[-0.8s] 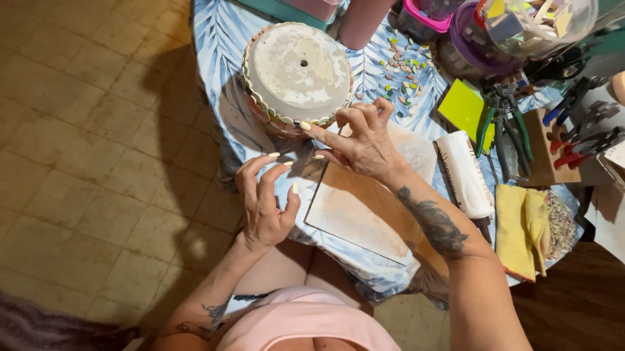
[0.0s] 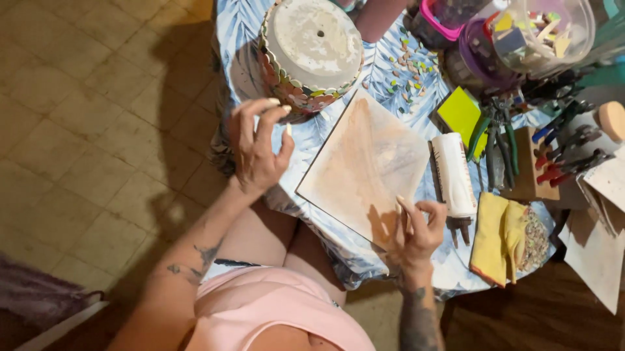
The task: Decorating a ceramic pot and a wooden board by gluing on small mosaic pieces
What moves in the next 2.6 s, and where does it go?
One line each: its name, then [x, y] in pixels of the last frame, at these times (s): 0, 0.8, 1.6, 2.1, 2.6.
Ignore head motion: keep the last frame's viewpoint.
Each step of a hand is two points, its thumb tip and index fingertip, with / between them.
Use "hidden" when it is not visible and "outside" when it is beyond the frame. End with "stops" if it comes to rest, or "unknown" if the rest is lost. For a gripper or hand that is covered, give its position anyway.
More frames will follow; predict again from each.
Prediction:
left hand: [287, 128]/[288, 110] [296, 126]/[317, 97] [298, 122]/[316, 92] [298, 129]/[321, 101] [303, 208]/[326, 197]
right hand: [408, 207]/[403, 200] [419, 217]/[416, 206] [418, 216]/[410, 208] [422, 218]/[413, 208] [418, 213]/[415, 208]

